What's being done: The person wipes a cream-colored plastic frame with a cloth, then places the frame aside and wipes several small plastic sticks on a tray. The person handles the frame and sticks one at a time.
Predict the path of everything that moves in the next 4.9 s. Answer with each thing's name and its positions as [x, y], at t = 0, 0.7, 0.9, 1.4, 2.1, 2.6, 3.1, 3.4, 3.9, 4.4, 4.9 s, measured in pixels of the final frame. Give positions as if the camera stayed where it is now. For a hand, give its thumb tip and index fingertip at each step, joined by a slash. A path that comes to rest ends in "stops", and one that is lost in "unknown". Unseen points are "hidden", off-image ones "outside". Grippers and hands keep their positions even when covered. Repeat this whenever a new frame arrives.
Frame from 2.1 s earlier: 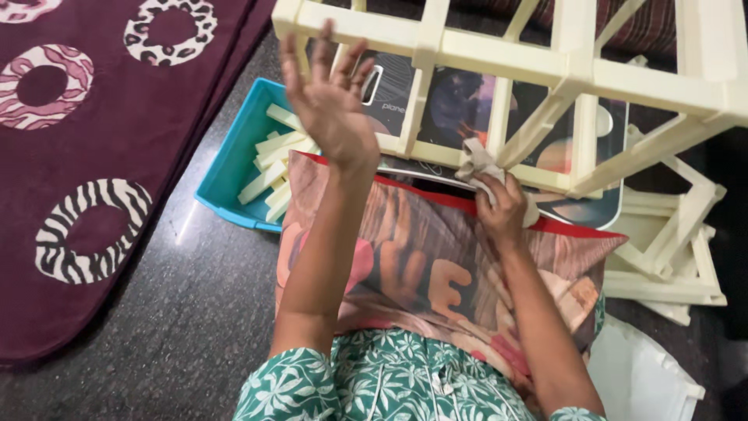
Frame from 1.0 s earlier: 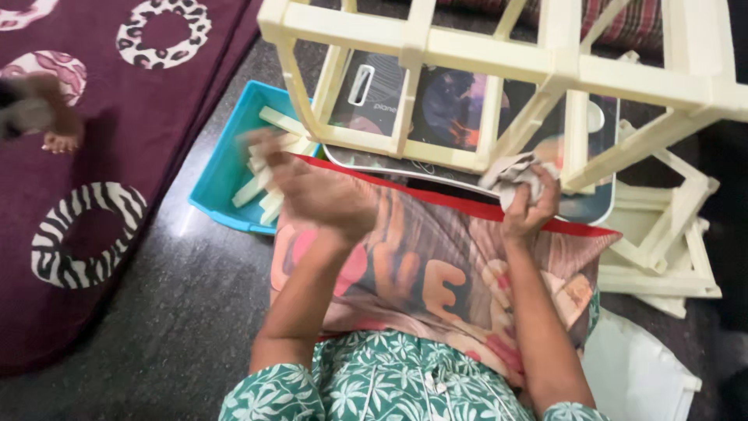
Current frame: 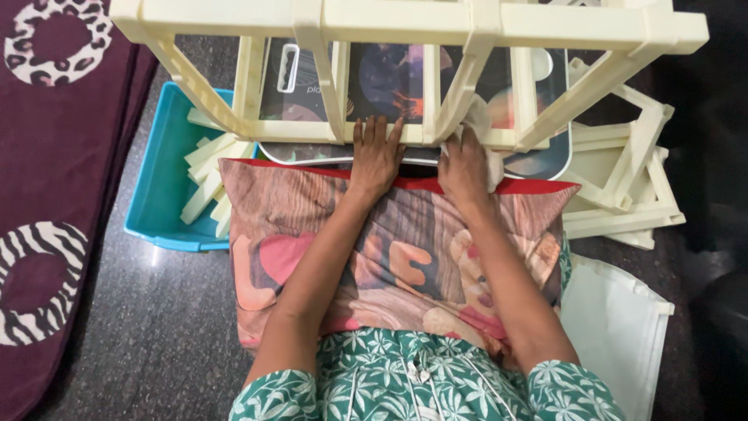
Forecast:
cream plastic rack frame: [403, 53] [391, 63] [391, 63] [396, 73] [408, 80] [407, 69] [421, 61] [416, 61] [321, 58] [233, 65] [267, 41]
beige cloth: [479, 134] [537, 154] [565, 159] [525, 167] [526, 163] [490, 149] [472, 122] [454, 115] [373, 98] [381, 99] [391, 101]
left hand: [404, 146]/[400, 118] [312, 152]/[294, 146] [207, 127]/[150, 124] [250, 132]/[232, 102] [335, 147]/[309, 121] [297, 123]/[278, 102] [318, 129]/[290, 103] [324, 131]/[301, 106] [326, 130]/[305, 106] [327, 133]/[312, 117] [328, 138]/[314, 120]
right hand: [445, 154]/[449, 122] [549, 164]/[556, 145] [582, 159]/[598, 142] [556, 136]/[548, 122] [554, 139]/[554, 122] [469, 144]/[491, 123] [444, 135]/[467, 117] [428, 130]/[448, 113] [347, 98]/[367, 63] [274, 37]/[300, 22] [410, 78]/[401, 59]

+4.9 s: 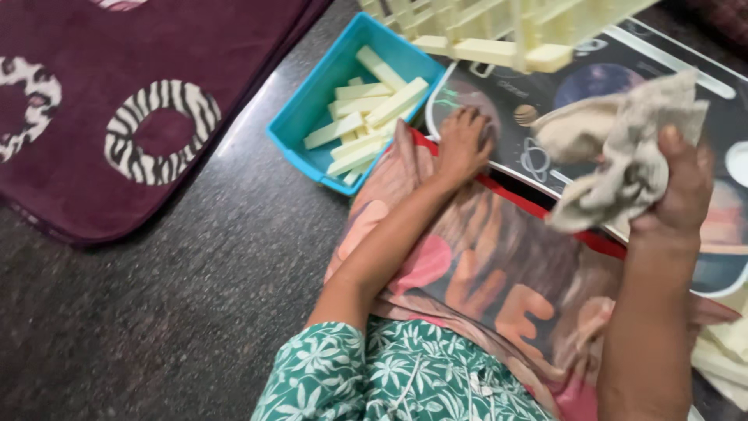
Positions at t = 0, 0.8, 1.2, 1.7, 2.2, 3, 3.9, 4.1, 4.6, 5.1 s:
beige cloth: [619, 146] [634, 200] [625, 210] [637, 214] [653, 215] [651, 213] [652, 182] [664, 185] [640, 143] [620, 156]
cream plastic stick: hidden hidden hidden hidden hidden [413, 74] [647, 134] [672, 132] stops
cream plastic stick: hidden hidden hidden hidden hidden [379, 93] [550, 145] [546, 157] [540, 156] [561, 166]
left hand: [490, 140]/[488, 118] [487, 166]/[492, 130] [497, 172]/[498, 148] [353, 149]/[341, 120] [348, 154]/[354, 117] [399, 79]/[380, 66] [581, 167]/[608, 148] [578, 174]/[609, 152] [537, 182]/[556, 145] [533, 157]/[560, 140]
right hand: [668, 136]/[662, 110] [628, 219]/[682, 198] [611, 242]/[656, 216] [614, 239]/[643, 221] [625, 237]/[655, 221] [623, 222]/[657, 207] [641, 197]/[672, 186] [650, 199]/[683, 189] [630, 164]/[677, 149] [621, 180]/[649, 162]

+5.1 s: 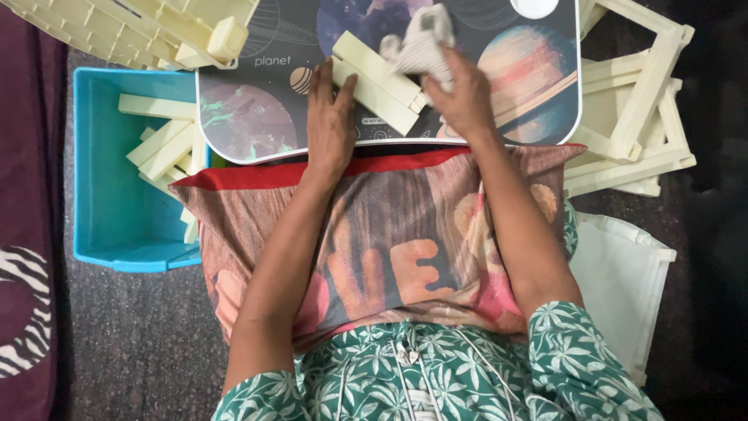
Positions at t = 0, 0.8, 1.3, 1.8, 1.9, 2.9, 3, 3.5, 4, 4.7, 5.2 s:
beige cloth: [423, 44] [489, 40] stops
cream plastic stick: [380, 70] [414, 57] [408, 84] [389, 63] [387, 63] [391, 66] [391, 66] [391, 66] [391, 66] [401, 56] [386, 59]
cream plastic stick: [374, 97] [350, 76] [350, 64] [369, 69] stops
cream plastic stick: hidden hidden hidden hidden hidden [204, 145] [201, 144] [208, 174] [345, 75] [354, 61] [342, 67]
cream plastic stick: hidden hidden hidden hidden hidden [187, 140] [183, 140] [184, 173] [321, 78] [332, 67] [318, 71]
left hand: [343, 108]/[353, 76] [373, 102]/[347, 66] [365, 104]/[347, 61] [382, 111]/[373, 74] [383, 111]/[373, 73] [202, 165]/[179, 140] [210, 170]/[175, 151] [213, 235]/[168, 186] [366, 84]/[320, 58] [373, 128]/[332, 66] [217, 138]/[196, 123]
right hand: [426, 80]/[439, 43] [436, 73]/[444, 42] [426, 87]/[399, 81] [388, 109]/[402, 64] [386, 105]/[400, 61] [394, 80]/[405, 52] [395, 82]/[406, 55] [391, 85]/[398, 55] [404, 95]/[411, 66] [395, 119]/[398, 73] [402, 104]/[412, 58]

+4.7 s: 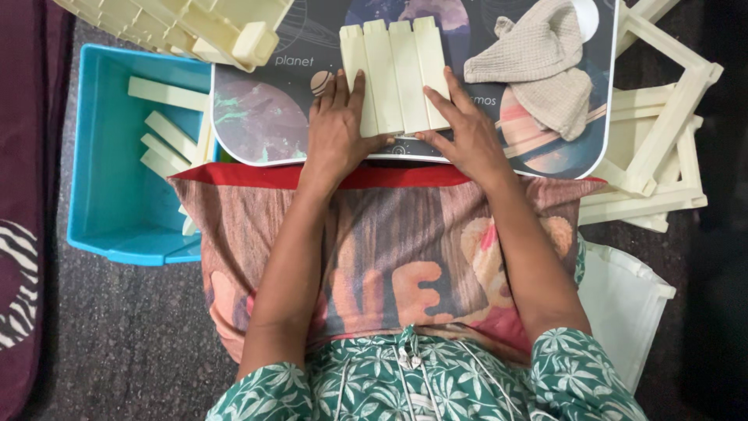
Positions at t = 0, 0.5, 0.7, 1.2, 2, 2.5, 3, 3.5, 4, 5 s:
cream plastic stick: [434, 74] [419, 80] stops
cream plastic stick: [383, 76] [369, 83] stops
cream plastic stick: [359, 81] [343, 85] stops
cream plastic stick: hidden hidden hidden [210, 201] [167, 209] [293, 158] [472, 104] [459, 74] [450, 72] [441, 79]
cream plastic stick: hidden hidden hidden hidden hidden [241, 101] [353, 122] [293, 106] [294, 106] [313, 87]
left hand: [390, 143]/[356, 72] [220, 133]/[199, 114] [168, 144]/[147, 136] [226, 172]/[217, 161] [194, 220]/[184, 198] [316, 185]/[291, 151] [401, 180]/[381, 127] [295, 114]/[275, 85] [304, 96]/[255, 61] [333, 144]/[311, 96]
right hand: [417, 139]/[427, 90] [426, 124]/[444, 75] [451, 98]/[464, 69] [461, 96]/[468, 75] [428, 108]/[438, 85] [429, 112]/[432, 94] [495, 96]/[493, 93] [457, 106]/[460, 77] [444, 117]/[455, 78] [440, 122]/[445, 90]

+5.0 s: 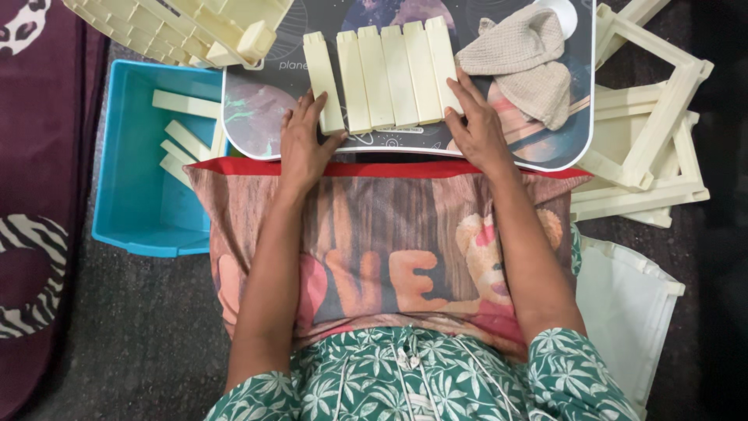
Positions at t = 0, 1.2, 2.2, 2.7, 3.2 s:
left hand: [344, 136]/[322, 91] [346, 131]/[323, 90] [351, 129]/[322, 87] [351, 129]/[323, 88] [264, 118]/[240, 94]
right hand: [446, 108]/[449, 78] [430, 120]/[445, 79] [401, 123]/[437, 71] [452, 118]/[457, 76] [463, 116]/[458, 65]

